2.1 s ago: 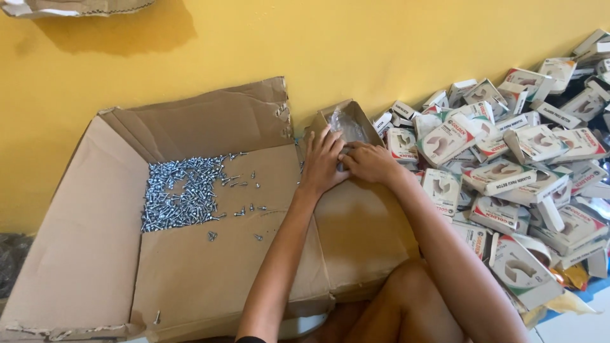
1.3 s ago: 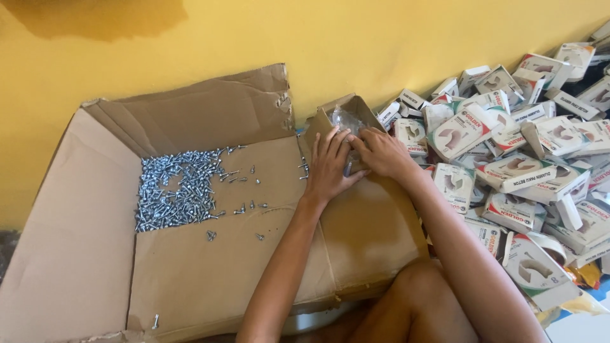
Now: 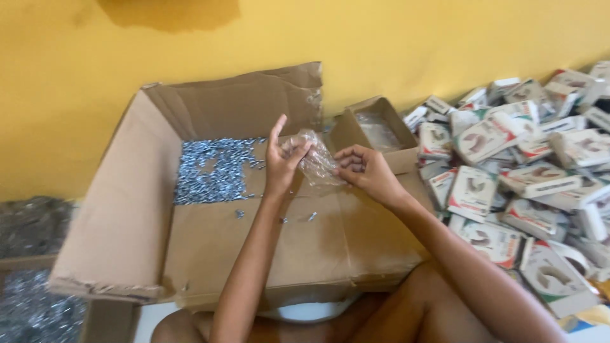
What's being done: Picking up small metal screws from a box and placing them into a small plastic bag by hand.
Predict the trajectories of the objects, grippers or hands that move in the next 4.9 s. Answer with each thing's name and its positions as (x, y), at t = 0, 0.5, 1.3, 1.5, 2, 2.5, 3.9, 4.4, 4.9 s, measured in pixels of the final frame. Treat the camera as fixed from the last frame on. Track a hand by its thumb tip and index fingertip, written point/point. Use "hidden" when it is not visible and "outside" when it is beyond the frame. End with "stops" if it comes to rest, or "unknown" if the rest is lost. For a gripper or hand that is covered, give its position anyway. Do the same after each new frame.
small clear plastic bag: (317, 159) (293, 176) (264, 164) (278, 160) (273, 155) (275, 170) (274, 164) (279, 166) (273, 166)
left hand: (310, 144)/(284, 118) (267, 159)/(267, 156) (237, 154)/(233, 151) (258, 155)/(241, 145) (274, 164)/(271, 164) (268, 165)/(265, 163) (267, 169)/(258, 153) (275, 170)/(276, 160) (266, 170)/(263, 168)
right hand: (336, 173)/(336, 155) (320, 180)/(316, 180) (290, 159)/(287, 152) (293, 153)/(299, 150) (279, 162)/(286, 145) (279, 167)/(277, 152) (279, 165)/(287, 147) (284, 166)/(286, 155) (282, 170)/(284, 167)

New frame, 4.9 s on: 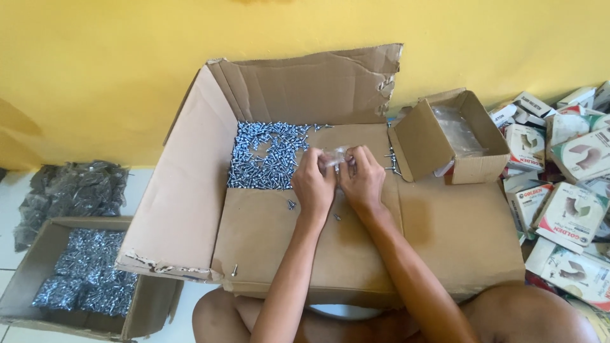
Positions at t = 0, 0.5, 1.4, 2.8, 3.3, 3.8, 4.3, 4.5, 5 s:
left hand: (327, 162)/(325, 159) (333, 163)/(328, 168) (331, 170)/(328, 164) (328, 163)/(324, 163) (325, 165)/(322, 169) (327, 163)/(324, 167) (327, 166)/(324, 170) (325, 166)/(320, 170) (342, 166)/(344, 160)
right hand: (343, 162)/(347, 160) (348, 160)/(357, 173) (338, 167)/(339, 167) (347, 155)/(353, 160) (344, 159)/(356, 166) (339, 163)/(354, 165) (340, 166)/(350, 168) (343, 160)/(354, 165) (352, 160)/(359, 160)

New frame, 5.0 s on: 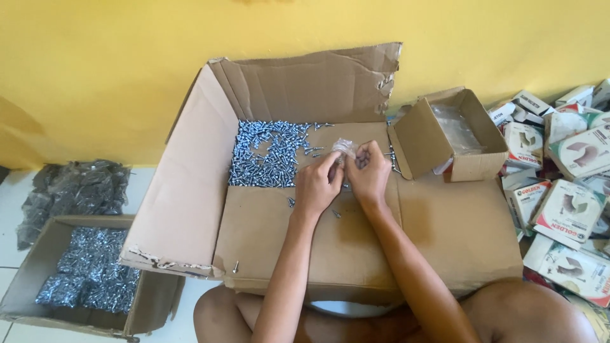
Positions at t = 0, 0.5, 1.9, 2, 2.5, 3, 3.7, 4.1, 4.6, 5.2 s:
small clear plastic bag: (342, 151) (288, 142) (278, 137) (280, 138) (290, 148) (294, 150) (291, 144) (273, 133) (278, 137) (293, 148)
left hand: (340, 164)/(342, 158) (290, 147)/(287, 144) (282, 142)/(275, 135) (285, 145)/(278, 138) (297, 148)/(294, 142) (301, 153)/(299, 146) (296, 150)/(292, 142) (276, 137)/(269, 132) (282, 141)/(277, 135) (299, 152)/(293, 147)
right hand: (350, 158)/(357, 157) (305, 194)/(312, 160) (301, 153)/(301, 147) (303, 149)/(302, 143) (302, 149)/(296, 139) (298, 150)/(300, 149) (312, 140)/(308, 136) (287, 171)/(286, 150) (306, 151)/(314, 150) (309, 142)/(312, 141)

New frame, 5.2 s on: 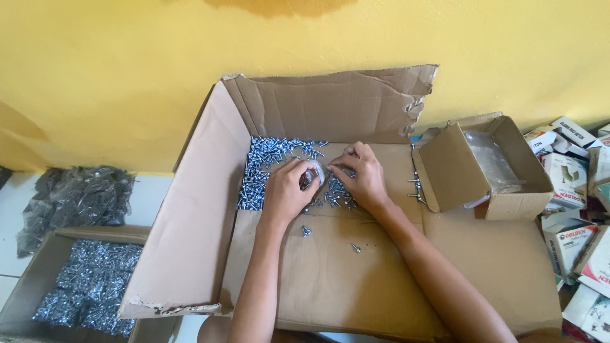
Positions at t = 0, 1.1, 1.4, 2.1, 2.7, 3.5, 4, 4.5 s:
small clear plastic bag: (314, 173) (313, 177) (307, 170) (301, 166) (317, 177) stops
handful of small metal screws: (344, 172) (327, 180) hidden hidden hidden hidden hidden hidden
handful of small metal screws: hidden hidden hidden (331, 181) (351, 167) (345, 169) (352, 168) (325, 183)
left hand: (320, 178)/(314, 172) (321, 185)/(319, 175) (313, 175)/(307, 168) (306, 172)/(300, 165) (323, 182)/(318, 174) (325, 185)/(320, 176) stops
right hand: (331, 166)/(334, 165) (320, 176)/(320, 176) (338, 167)/(350, 153) (323, 181)/(326, 179) (337, 159)/(340, 166) (335, 170)/(337, 160) (337, 163)/(345, 162) (319, 183)/(321, 182)

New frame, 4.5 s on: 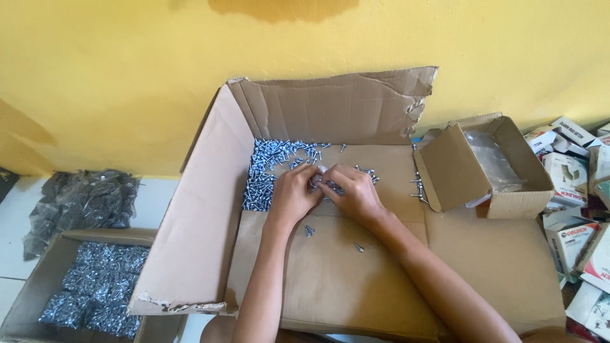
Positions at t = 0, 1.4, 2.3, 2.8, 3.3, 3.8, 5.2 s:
small clear plastic bag: (317, 177) (306, 167) (313, 173) (316, 175) stops
handful of small metal screws: hidden hidden (340, 182) (352, 169) (346, 174) (349, 171) (327, 182)
left hand: (323, 186)/(322, 179) (309, 175)/(305, 166) (318, 180)/(315, 169) (320, 180)/(318, 169) (322, 182)/(318, 172) (322, 182)/(319, 172) (326, 186)/(323, 174)
right hand: (321, 184)/(323, 182) (333, 202)/(345, 155) (329, 182)/(335, 179) (339, 164)/(341, 163) (337, 175)/(333, 167) (345, 168)/(337, 163) (325, 181)/(326, 181)

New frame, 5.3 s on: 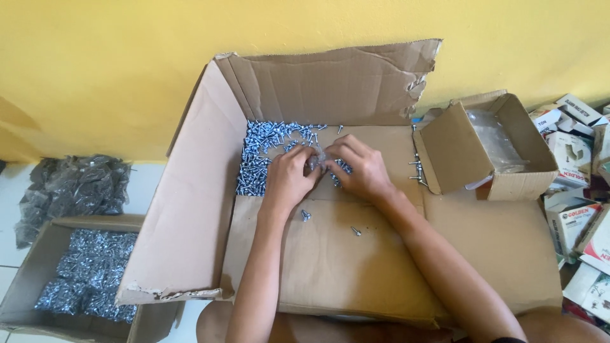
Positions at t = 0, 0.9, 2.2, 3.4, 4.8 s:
small clear plastic bag: (315, 160) (306, 152) (297, 150) (308, 157) (320, 171)
handful of small metal screws: hidden hidden hidden (350, 167) (330, 176)
left hand: (320, 167)/(317, 155) (312, 157)/(307, 147) (303, 154)/(297, 142) (313, 162)/(311, 152) (330, 175)/(326, 169)
right hand: (324, 160)/(326, 155) (316, 183)/(324, 151) (302, 172)/(307, 153) (344, 167)/(339, 158) (326, 168)/(319, 167)

